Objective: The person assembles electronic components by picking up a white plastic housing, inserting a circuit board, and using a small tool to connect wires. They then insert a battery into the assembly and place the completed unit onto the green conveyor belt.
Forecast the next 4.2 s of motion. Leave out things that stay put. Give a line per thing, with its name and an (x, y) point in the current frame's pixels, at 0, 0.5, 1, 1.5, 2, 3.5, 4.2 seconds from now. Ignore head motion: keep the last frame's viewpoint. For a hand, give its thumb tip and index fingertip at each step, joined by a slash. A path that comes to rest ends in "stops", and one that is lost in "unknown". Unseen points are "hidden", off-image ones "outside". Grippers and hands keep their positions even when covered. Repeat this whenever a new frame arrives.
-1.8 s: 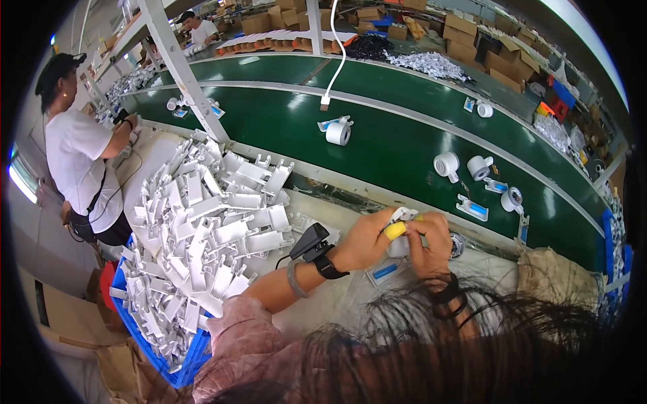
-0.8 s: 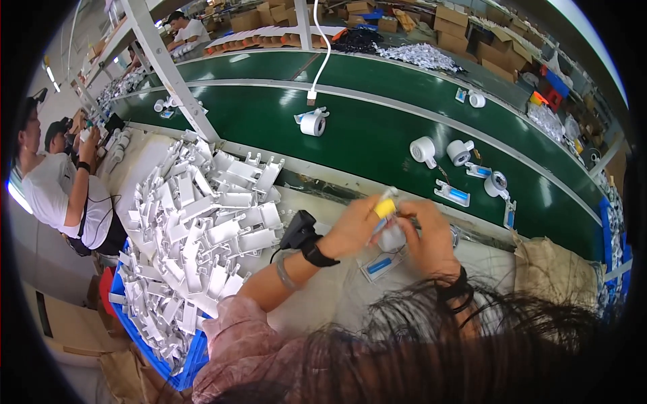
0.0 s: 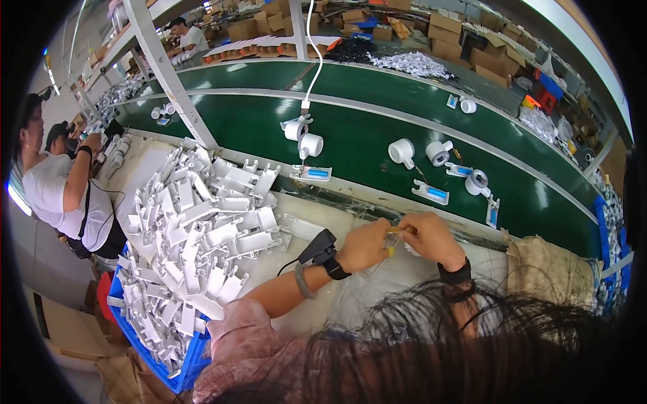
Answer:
white mini fan assembly with blue battery: (396, 238) (392, 229) (380, 220) (382, 215) (383, 219) (384, 223) (465, 194)
white mini fan assembly with blue battery: (411, 166) (411, 166) (411, 166) (411, 166) (411, 166) (411, 166) (345, 149)
left hand: (388, 253)/(381, 233) (384, 231)/(381, 212) (377, 207)/(384, 197) (382, 221)/(387, 200) (385, 227)/(389, 205) (382, 223)/(387, 207) (349, 160)/(347, 156)
right hand: (401, 237)/(404, 231) (400, 226)/(399, 212) (405, 213)/(404, 205) (398, 223)/(400, 218) (396, 223)/(400, 219) (393, 226)/(395, 220) (481, 187)/(484, 184)

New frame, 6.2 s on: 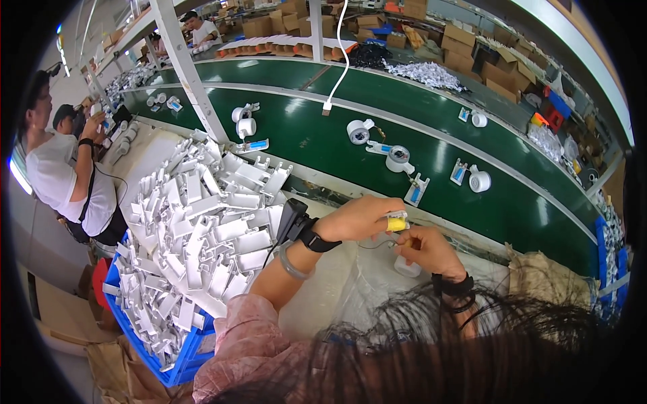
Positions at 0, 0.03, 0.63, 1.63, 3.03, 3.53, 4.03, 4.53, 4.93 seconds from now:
white mini fan assembly with blue battery: (401, 237) (401, 235) (399, 218) (412, 217) (410, 221) (461, 190) (397, 157) stops
white mini fan assembly with blue battery: (405, 169) (405, 169) (405, 169) (405, 169) (405, 169) (353, 149) (403, 189) (406, 211) (412, 214)
left hand: (395, 222)/(398, 217) (395, 220)/(399, 214) (398, 211)/(404, 204) (405, 225)/(412, 203) (406, 220)/(407, 210) (365, 170)/(350, 160) (394, 211)/(404, 194) (386, 218)/(393, 193) (400, 207)/(400, 188)
right hand: (398, 252)/(399, 247) (398, 250)/(401, 244) (418, 217)/(419, 217) (416, 223)/(419, 220) (416, 221)/(418, 221) (462, 201)/(467, 191) (428, 216)/(428, 199) (413, 232)/(413, 225) (418, 224)/(419, 223)

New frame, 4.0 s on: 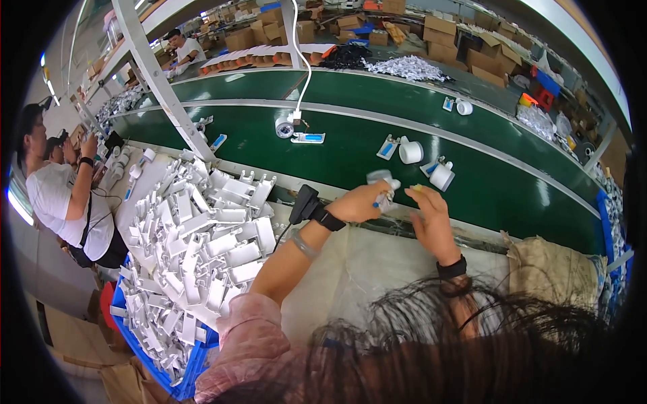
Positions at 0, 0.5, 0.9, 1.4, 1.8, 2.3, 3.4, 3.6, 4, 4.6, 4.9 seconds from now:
white mini fan assembly with blue battery: (383, 189) (385, 211) (390, 214) (393, 210) (396, 210) (398, 212) (399, 215) (399, 215) (395, 213) (436, 181) (429, 174)
white mini fan assembly with blue battery: (293, 131) (293, 131) (293, 131) (293, 131) (293, 131) (293, 131) (293, 131) (293, 131) (293, 131) (293, 131) (227, 121)
left hand: (381, 211)/(390, 193) (372, 219)/(378, 193) (383, 207)/(383, 188) (394, 212)/(400, 201) (392, 217)/(401, 202) (394, 219)/(401, 204) (399, 220)/(404, 201) (399, 220)/(403, 201) (396, 217)/(398, 208) (288, 136)/(280, 129) (279, 126)/(267, 126)
right hand: (416, 213)/(413, 196) (401, 231)/(401, 224) (404, 222)/(406, 221) (410, 214)/(412, 212) (410, 215)/(410, 215) (409, 218)/(411, 214) (411, 216)/(412, 213) (411, 217)/(411, 214) (406, 217)/(407, 214) (449, 199)/(455, 184) (449, 204)/(451, 191)

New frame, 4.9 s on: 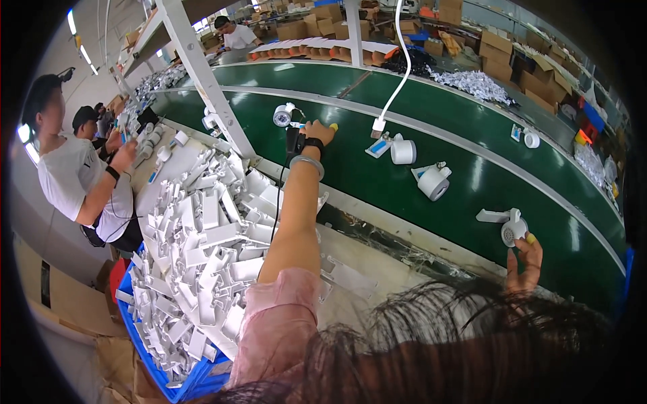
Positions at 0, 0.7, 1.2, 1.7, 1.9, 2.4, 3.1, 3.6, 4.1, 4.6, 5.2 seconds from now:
white mini fan assembly with blue battery: (510, 225) (518, 242) stops
white mini fan assembly with blue battery: (290, 120) (443, 260) (450, 329) (469, 322) (450, 299) (443, 287) (449, 282) (449, 282) (449, 281) (449, 284) (449, 287)
left hand: (333, 128)/(319, 125) (383, 171)/(390, 173) (413, 304)/(424, 265) (435, 274)/(435, 258) (437, 280)/(438, 263) (435, 275)/(445, 261) (434, 289)/(449, 269) (436, 290)/(449, 270) (439, 291)/(449, 269) (439, 297)/(450, 272) (440, 298)/(452, 274)
right hand: (513, 256)/(519, 242) (461, 274)/(467, 254) (438, 286)/(440, 281) (451, 278)/(452, 267) (453, 276)/(458, 266) (454, 281)/(457, 273) (454, 286)/(459, 283) stops

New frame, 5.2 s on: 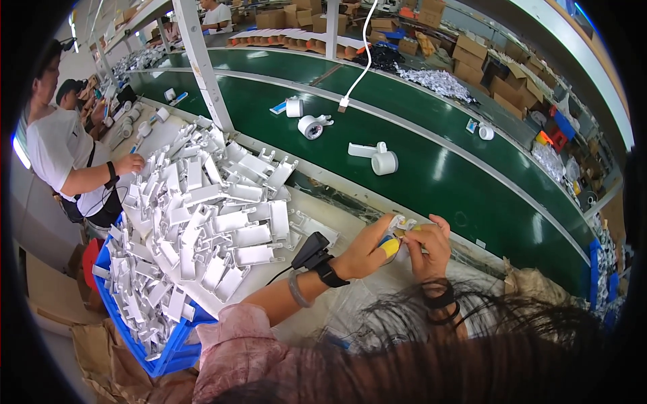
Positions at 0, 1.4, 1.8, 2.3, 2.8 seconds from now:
left hand: (392, 245)/(400, 226) (397, 241)/(402, 230) (397, 240)/(401, 230) (396, 237)/(398, 232) (387, 235)/(387, 215)
right hand: (406, 237)/(408, 234) (404, 239)/(408, 236) (405, 239)/(408, 238) (403, 237)/(406, 236) (423, 226)/(427, 224)

